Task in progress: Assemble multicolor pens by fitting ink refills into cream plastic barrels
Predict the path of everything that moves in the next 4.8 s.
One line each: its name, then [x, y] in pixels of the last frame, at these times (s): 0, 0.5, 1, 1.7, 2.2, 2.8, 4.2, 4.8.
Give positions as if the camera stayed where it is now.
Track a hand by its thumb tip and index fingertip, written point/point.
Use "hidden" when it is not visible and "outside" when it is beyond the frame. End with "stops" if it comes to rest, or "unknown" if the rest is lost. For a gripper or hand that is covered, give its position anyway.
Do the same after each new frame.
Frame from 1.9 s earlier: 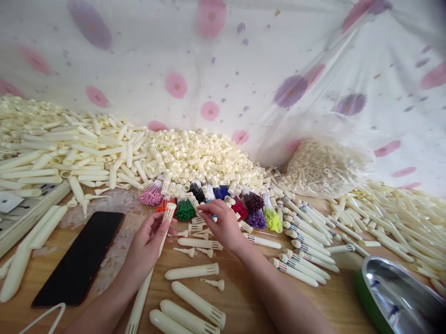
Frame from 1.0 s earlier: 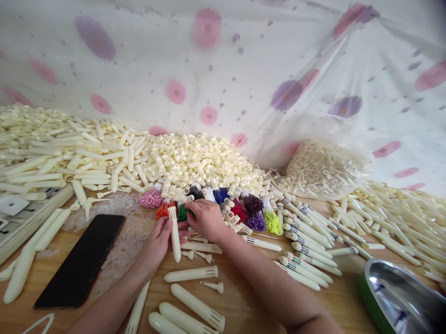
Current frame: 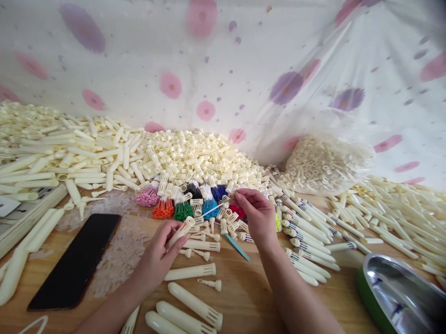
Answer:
cream slotted pen barrel: [179, 234] [182, 236] [181, 236] [181, 237] [180, 238] [181, 239] [186, 249] [187, 250]
light blue ink refill: [213, 210] [210, 215] [206, 219] [196, 224] [195, 226] [197, 229] hidden hidden
left hand: [184, 235]/[184, 227] [186, 240]/[187, 233] [185, 238]/[186, 233] [186, 240]/[187, 234] [184, 241]/[186, 234] [184, 241]/[186, 235] [191, 252]/[199, 242] [190, 254]/[199, 241]
right hand: [235, 195]/[236, 193] [226, 202]/[226, 199] [213, 213]/[212, 211] [196, 223]/[199, 228] [197, 226]/[194, 231] [199, 228]/[199, 234] [207, 242]/[201, 248] [208, 245]/[203, 253]

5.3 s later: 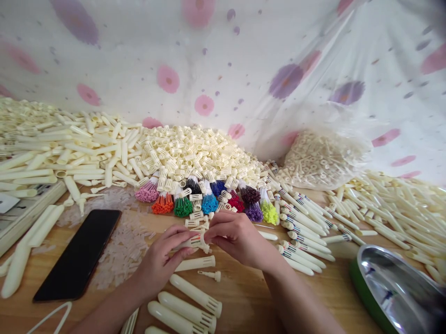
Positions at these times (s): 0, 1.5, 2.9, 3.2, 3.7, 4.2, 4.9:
cream slotted pen barrel: [187, 243] [181, 220] [176, 218] [180, 219] [187, 214] [199, 223] [200, 224]
black ink refill: hidden hidden hidden hidden [200, 199] [234, 203] [224, 208]
left hand: [190, 247]/[199, 234] [189, 204]/[183, 207] [187, 207]/[181, 207] [190, 206]/[184, 207] [195, 203]/[192, 205] [203, 227]/[202, 218] [203, 229]/[203, 220]
right hand: [209, 236]/[204, 246] [200, 199]/[196, 195] [198, 212]/[195, 212] [195, 210]/[194, 211] [207, 205]/[204, 208] [251, 195]/[255, 194] [231, 203]/[235, 204]

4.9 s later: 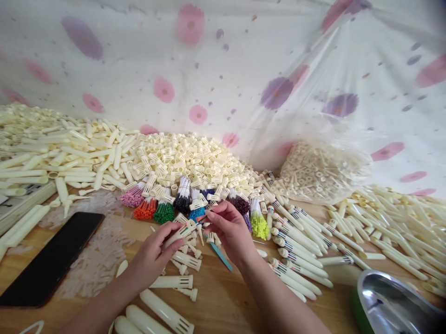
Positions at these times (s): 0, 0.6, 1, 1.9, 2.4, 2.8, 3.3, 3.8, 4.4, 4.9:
cream slotted pen barrel: [180, 234] [179, 236] [179, 237] [178, 237] [184, 243] [183, 246] [181, 245] [181, 245] [184, 247] [184, 247]
teal-handled tweezers: [221, 257] [221, 257] [221, 257] [217, 250] [210, 258] [222, 233] [215, 231] [214, 249] stops
black ink refill: [201, 218] [195, 223] [193, 225] hidden hidden hidden hidden hidden hidden hidden
left hand: [181, 239]/[184, 229] [182, 239]/[186, 231] [182, 240]/[186, 231] [184, 238]/[182, 231] [190, 249]/[193, 235] [188, 249]/[191, 239] [183, 247]/[187, 242] [181, 245]/[189, 239] [184, 249]/[190, 243] [184, 251]/[191, 242]
right hand: [207, 213]/[214, 215] [198, 222]/[200, 228] [196, 226]/[199, 230] [223, 256]/[222, 252] [226, 256]/[220, 259] [230, 235]/[228, 236] [222, 234]/[219, 237] [221, 252]/[216, 252] [219, 255]/[221, 258] [221, 252]/[223, 260]

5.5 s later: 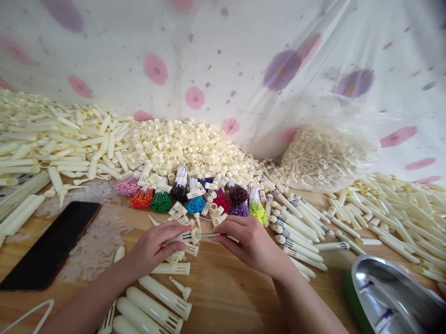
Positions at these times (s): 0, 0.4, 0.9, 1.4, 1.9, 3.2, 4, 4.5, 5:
cream slotted pen barrel: [183, 238] [171, 220] [169, 217] [169, 216] [169, 217] [180, 212] [184, 229] stops
teal-handled tweezers: [210, 235] [215, 240] [221, 248] stops
light blue ink refill: hidden hidden hidden hidden hidden hidden [225, 207] [215, 213] [208, 216]
left hand: [183, 242]/[192, 230] [175, 223]/[176, 215] [172, 219]/[173, 210] [172, 219]/[174, 212] [173, 220]/[173, 212] [186, 209]/[189, 210] [188, 233]/[187, 228] stops
right hand: [218, 237]/[215, 237] [217, 243]/[221, 241] [201, 192]/[192, 191] [202, 162]/[199, 151] [206, 165]/[198, 157] [197, 207]/[195, 208] [241, 202]/[243, 200] [225, 207]/[227, 205] [216, 212]/[218, 211]

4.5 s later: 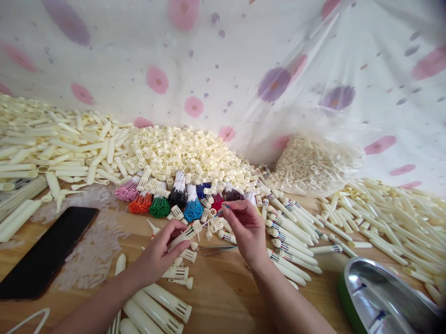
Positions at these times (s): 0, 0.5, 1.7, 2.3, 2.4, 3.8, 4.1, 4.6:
cream slotted pen barrel: [185, 235] [184, 235] [183, 234] [182, 235] [182, 235] [188, 245] [188, 245] [182, 240]
light blue ink refill: [214, 216] [208, 219] [200, 225] [199, 226] [199, 227] hidden hidden hidden
left hand: [188, 240]/[187, 233] [187, 240]/[187, 233] [186, 238]/[185, 233] [185, 238]/[185, 232] [185, 238]/[185, 232] [192, 250]/[191, 245] [191, 248]/[192, 243] [189, 242]/[188, 238]
right hand: [224, 211]/[226, 209] [215, 215]/[217, 214] [200, 222]/[203, 230] [202, 227]/[200, 227] [202, 228]/[199, 229] [206, 245]/[202, 251] [208, 251]/[203, 249] [197, 240]/[200, 239]

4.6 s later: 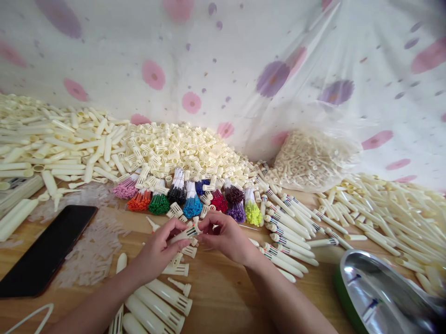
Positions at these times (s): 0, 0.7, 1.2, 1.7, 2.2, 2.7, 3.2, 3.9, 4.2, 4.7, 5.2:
cream slotted pen barrel: [182, 237] [175, 222] [172, 219] [175, 220] [175, 220] [183, 231] [183, 232] [179, 231] stops
dark blue ink refill: hidden hidden hidden hidden hidden [225, 206] [214, 210] [202, 213] [196, 216] stops
left hand: [189, 238]/[188, 234] [177, 222]/[177, 224] [177, 220]/[178, 222] [177, 221]/[179, 222] [177, 220]/[178, 221] [180, 230]/[187, 222] [184, 236]/[187, 224] [182, 233]/[186, 222] stops
right hand: [197, 236]/[200, 235] [227, 200]/[222, 199] [203, 189]/[200, 189] [204, 188]/[202, 190] [193, 204]/[188, 205] [236, 197]/[239, 195] [228, 202]/[231, 200] [208, 209]/[212, 211] [200, 214]/[203, 215] [198, 216]/[197, 220] [198, 220]/[197, 219]

